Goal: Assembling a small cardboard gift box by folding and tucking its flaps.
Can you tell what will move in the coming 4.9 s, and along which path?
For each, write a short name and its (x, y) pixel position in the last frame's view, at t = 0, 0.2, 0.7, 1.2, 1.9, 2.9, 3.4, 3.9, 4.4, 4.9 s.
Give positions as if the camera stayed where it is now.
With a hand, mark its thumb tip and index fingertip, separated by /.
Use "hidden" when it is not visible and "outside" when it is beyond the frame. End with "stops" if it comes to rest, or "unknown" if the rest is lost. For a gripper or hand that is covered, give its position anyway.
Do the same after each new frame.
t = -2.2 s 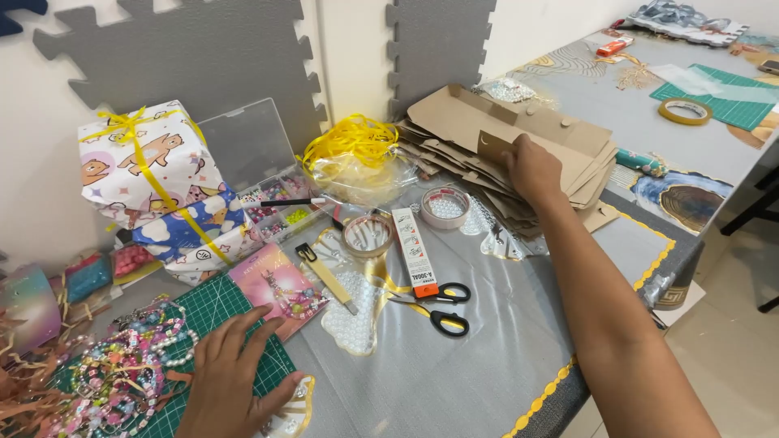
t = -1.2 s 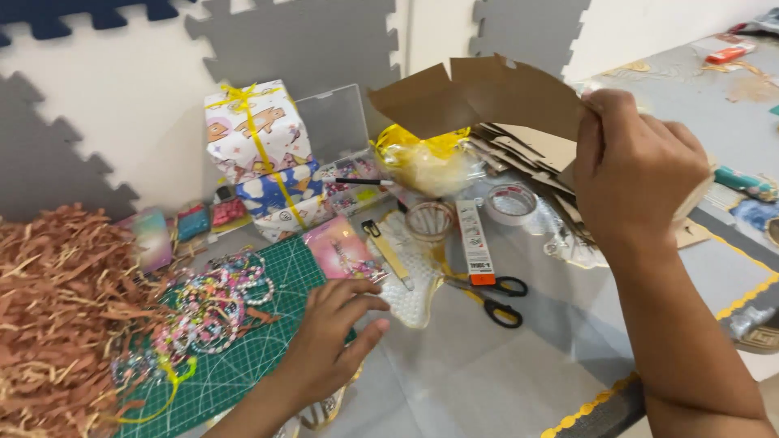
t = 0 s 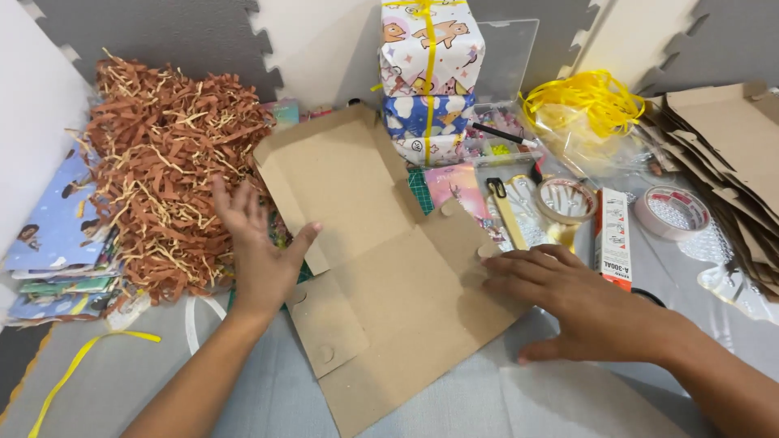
flat brown cardboard box blank: (383, 262) (384, 265) (381, 254) (399, 289) (412, 289) (416, 293) (408, 289) (410, 281) (404, 270) (401, 278)
left hand: (316, 222)/(218, 177) (367, 279)/(359, 253) (418, 375)/(421, 328) (415, 419)/(431, 384) (374, 387)/(362, 377) (314, 421)/(309, 413) (300, 431)/(325, 394) (329, 353)/(351, 356) (429, 366)/(428, 360) outside/(434, 364)
right hand: (520, 363)/(480, 278) (505, 341)/(479, 289) (503, 327)/(502, 323) outside/(495, 348) (510, 329)/(526, 322) (532, 342)/(521, 327) (518, 310)/(529, 314) (504, 298)/(517, 297) (496, 302)/(505, 271) (467, 398)/(446, 346)

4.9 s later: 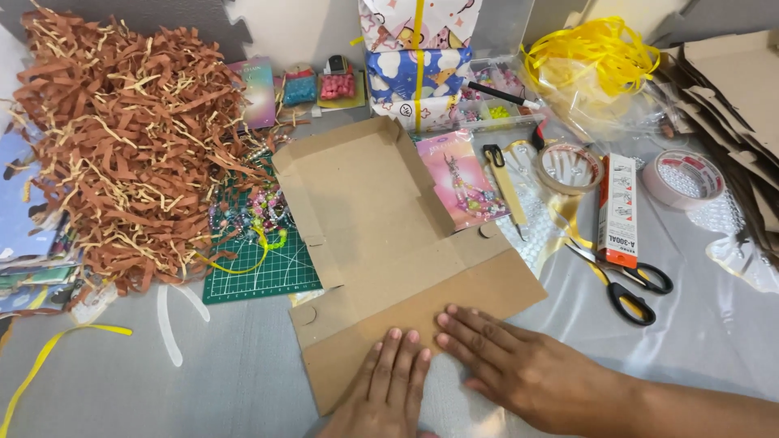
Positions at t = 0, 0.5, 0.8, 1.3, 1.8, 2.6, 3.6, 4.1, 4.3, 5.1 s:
flat brown cardboard box blank: (389, 262) (388, 261) (388, 267) (387, 256) (391, 258) (387, 263) (392, 257) (395, 260) (399, 271) (407, 278)
left hand: (447, 435)/(426, 351) (339, 408)/(347, 386) outside/(433, 345) outside/(370, 389) (440, 351)/(422, 275) (396, 328)/(389, 269) (438, 354)/(414, 267) (409, 323)/(405, 270) (289, 249)/(335, 227) (295, 272)/(329, 268)
right hand: (461, 388)/(438, 336) (531, 333)/(507, 296) (468, 376)/(443, 331) (537, 341)/(508, 302) (437, 348)/(421, 274) (449, 307)/(434, 253) (443, 371)/(411, 294) (471, 347)/(442, 275) (467, 345)/(437, 281) (527, 344)/(509, 341)

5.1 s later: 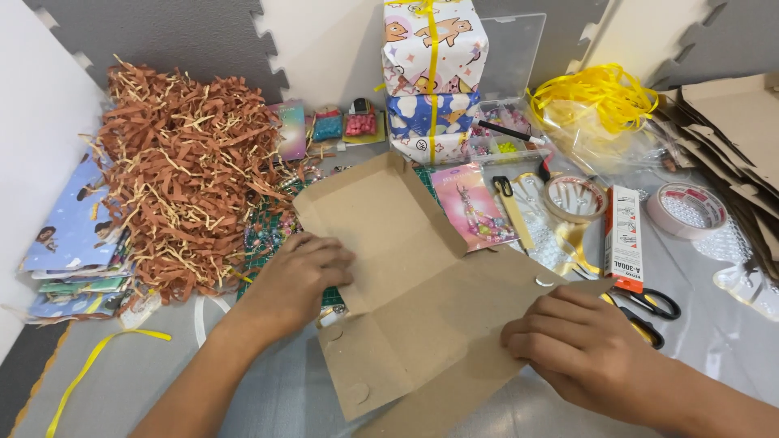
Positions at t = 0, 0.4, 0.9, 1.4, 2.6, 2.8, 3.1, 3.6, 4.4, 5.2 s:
flat brown cardboard box blank: (420, 292) (401, 260) (404, 263) (414, 259) (415, 256) (418, 257) (414, 259) (415, 257) (418, 260) (424, 268)
left hand: (317, 287)/(348, 284) (328, 283)/(375, 293) (334, 281)/(344, 253) (348, 282)/(354, 244) (392, 310)/(407, 264) (391, 314)/(404, 264) (391, 320)/(403, 269) (396, 328)/(398, 266) (313, 257)/(349, 233) (388, 249)/(392, 205)
right hand: (528, 348)/(512, 348) (470, 273)/(474, 257) (470, 201)/(507, 142) (491, 245)/(487, 231) (458, 339)/(422, 317) (479, 343)/(443, 319) (513, 339)/(479, 314) (422, 392)/(391, 301) (489, 304)/(482, 282) (446, 241)/(437, 220)

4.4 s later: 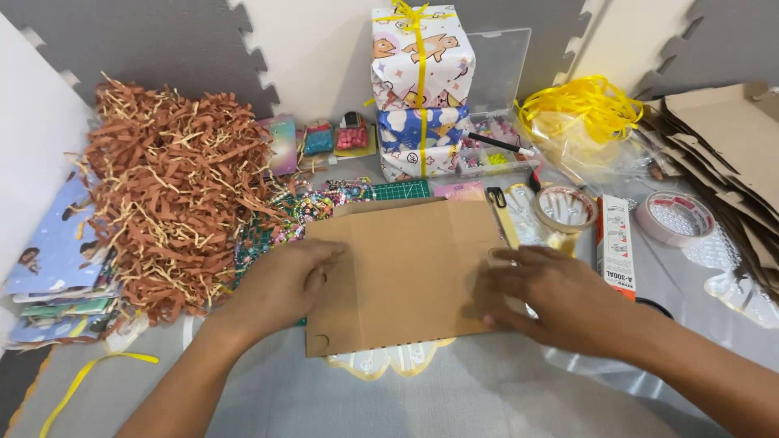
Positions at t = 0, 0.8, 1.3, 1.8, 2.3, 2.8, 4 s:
flat brown cardboard box blank: (414, 275) (420, 282) (423, 286) (423, 282) (426, 304) (428, 324) (425, 347)
left hand: (309, 274)/(345, 249) (384, 264)/(388, 220) (403, 276)/(380, 228) (374, 248)/(377, 221) unknown
right hand: (486, 319)/(479, 297) (442, 255)/(433, 234) (426, 294)/(442, 221) (463, 229)/(464, 198) (501, 215)/(503, 224) (450, 242)/(458, 234) (441, 260)/(423, 257)

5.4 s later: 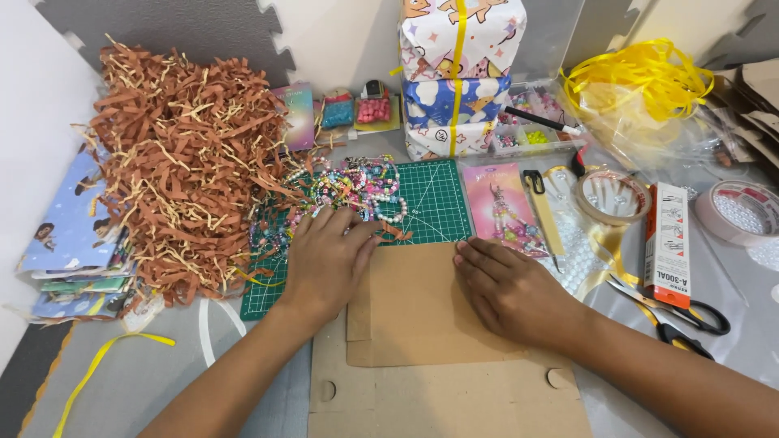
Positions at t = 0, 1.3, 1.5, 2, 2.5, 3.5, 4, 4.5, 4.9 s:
small brown paper strip: (392, 230) (155, 139) hidden hidden hidden hidden hidden hidden hidden
left hand: (379, 238)/(378, 227) (185, 149)/(149, 111) (273, 190)/(263, 138) (211, 157)/(208, 152) (206, 187)/(188, 148) (434, 404)/(408, 262) (427, 366)/(411, 288) (434, 362)/(422, 277) (369, 284)/(362, 229)
right hand: (462, 283)/(455, 264) (466, 286)/(454, 259) (462, 284)/(458, 266) (463, 282)/(458, 266) (462, 284)/(457, 266) (465, 283)/(460, 251) (492, 395)/(444, 271) (469, 333)/(458, 279) (489, 319)/(498, 221)

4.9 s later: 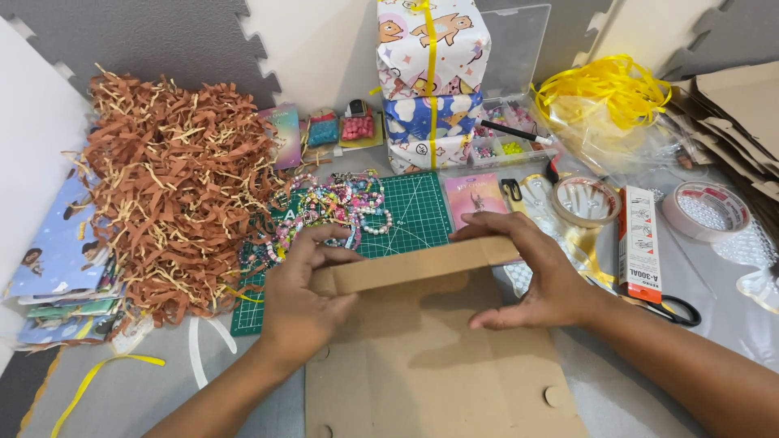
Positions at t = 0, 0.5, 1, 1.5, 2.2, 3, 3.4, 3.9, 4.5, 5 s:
flat brown cardboard box blank: (432, 341) (431, 332) (435, 339) (434, 340) (434, 348) (432, 346) (429, 348) (429, 348) (428, 351) (418, 352)
left hand: (356, 290)/(347, 236) (343, 238)/(348, 217) (367, 256)/(374, 231) (363, 261)/(379, 244) (412, 292)/(397, 246) (414, 299)/(400, 246) (407, 298)/(391, 244) (377, 302)/(353, 259) (327, 250)/(348, 237) (330, 233)/(340, 229)
right hand: (471, 318)/(474, 224) (479, 236)/(477, 194) (467, 245)/(462, 221) (478, 242)/(454, 229) (446, 272)/(440, 242) (421, 260)/(416, 251) (449, 255)/(445, 243) (478, 249)/(469, 242) (463, 257)/(456, 237) (449, 271)/(433, 253)

